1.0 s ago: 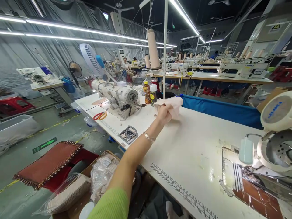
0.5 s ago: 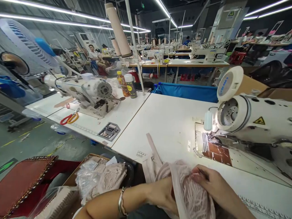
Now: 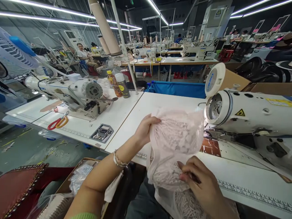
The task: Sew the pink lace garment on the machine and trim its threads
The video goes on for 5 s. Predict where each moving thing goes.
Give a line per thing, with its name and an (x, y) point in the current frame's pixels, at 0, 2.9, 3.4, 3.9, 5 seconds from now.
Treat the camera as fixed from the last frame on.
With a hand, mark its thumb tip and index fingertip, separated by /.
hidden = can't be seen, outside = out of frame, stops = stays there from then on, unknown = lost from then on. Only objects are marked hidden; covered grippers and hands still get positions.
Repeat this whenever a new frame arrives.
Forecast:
pink lace garment: (176, 155) (184, 137) (184, 144) (180, 149) (207, 162)
black thread snips: (194, 177) hidden hidden hidden (233, 163)
left hand: (160, 118)/(164, 113) (188, 155)/(190, 165) (176, 135)/(176, 145) (174, 131)/(174, 138) (202, 157)/(201, 149)

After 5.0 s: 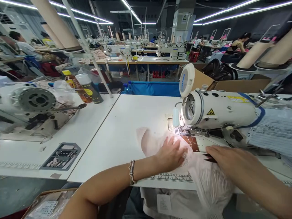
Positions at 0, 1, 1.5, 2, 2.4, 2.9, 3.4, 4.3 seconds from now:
pink lace garment: (189, 161) (193, 163) (190, 164) (187, 162) (187, 164) (184, 166) stops
black thread snips: (210, 158) (197, 146) (193, 142) (191, 140) (191, 145) (186, 151) (184, 150) (185, 148)
left hand: (184, 157)/(183, 149) (187, 161)/(191, 150) (187, 160)/(193, 155) (186, 153)/(180, 136) (188, 158)/(182, 140) (186, 157)/(184, 143) (187, 158)/(184, 140) (186, 155)/(181, 137)

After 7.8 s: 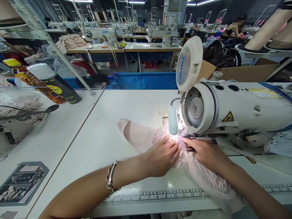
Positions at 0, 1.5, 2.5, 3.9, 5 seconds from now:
pink lace garment: (185, 158) (185, 153) (185, 151) (184, 154) (185, 158)
black thread snips: (191, 149) (198, 151) (193, 148) (194, 141) hidden
left hand: (172, 160)/(178, 149) (175, 152)/(176, 147) (173, 145)/(176, 144) (168, 140)/(171, 143) (174, 149)/(178, 143)
right hand: (197, 149)/(181, 140) (199, 149)/(191, 145) (198, 147)/(180, 139) (194, 141)/(188, 138) unknown

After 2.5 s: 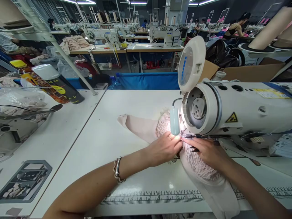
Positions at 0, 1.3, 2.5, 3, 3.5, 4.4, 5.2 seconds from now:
pink lace garment: (187, 152) (186, 154) (187, 159) (183, 154) (175, 144) (168, 138) (168, 144)
black thread snips: (194, 149) (196, 142) hidden (195, 150) (194, 149) (197, 154) (198, 155)
left hand: (175, 145)/(177, 144) (170, 140)/(173, 144) (176, 149)/(180, 143) (171, 142)/(177, 141) (185, 157)/(187, 145) (181, 152)/(179, 149) (170, 185)/(165, 169)
right hand: (200, 148)/(181, 139) (196, 141)/(189, 139) unknown

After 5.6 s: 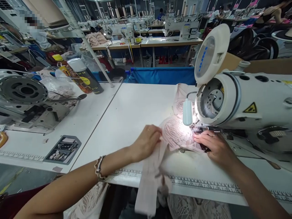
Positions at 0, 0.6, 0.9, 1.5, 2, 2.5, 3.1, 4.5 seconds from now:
pink lace garment: (173, 134) (177, 128) (178, 131) (174, 125) (173, 123) (173, 122) (171, 123) (170, 124)

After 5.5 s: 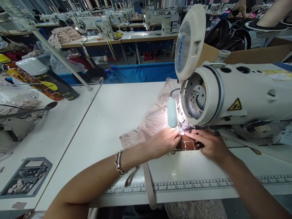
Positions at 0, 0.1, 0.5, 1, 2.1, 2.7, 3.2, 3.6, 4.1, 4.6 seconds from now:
black thread snips: (200, 146) (200, 146) (199, 146) (200, 147) (193, 146) (198, 142) (259, 159) (253, 151) (229, 162) (201, 149)
metal tweezers: (248, 147) (248, 147) (248, 147) (248, 147) (248, 147) (248, 147) (248, 147) (242, 145) (218, 150) (192, 139)
left hand: (175, 137)/(175, 141) (176, 137)/(175, 141) (177, 137)/(175, 141) (176, 136)/(179, 137) (182, 132)/(178, 137) (178, 138)/(179, 139) (176, 139)/(179, 138) (177, 140)/(181, 137) (177, 139)/(179, 138) (177, 140)/(176, 141)

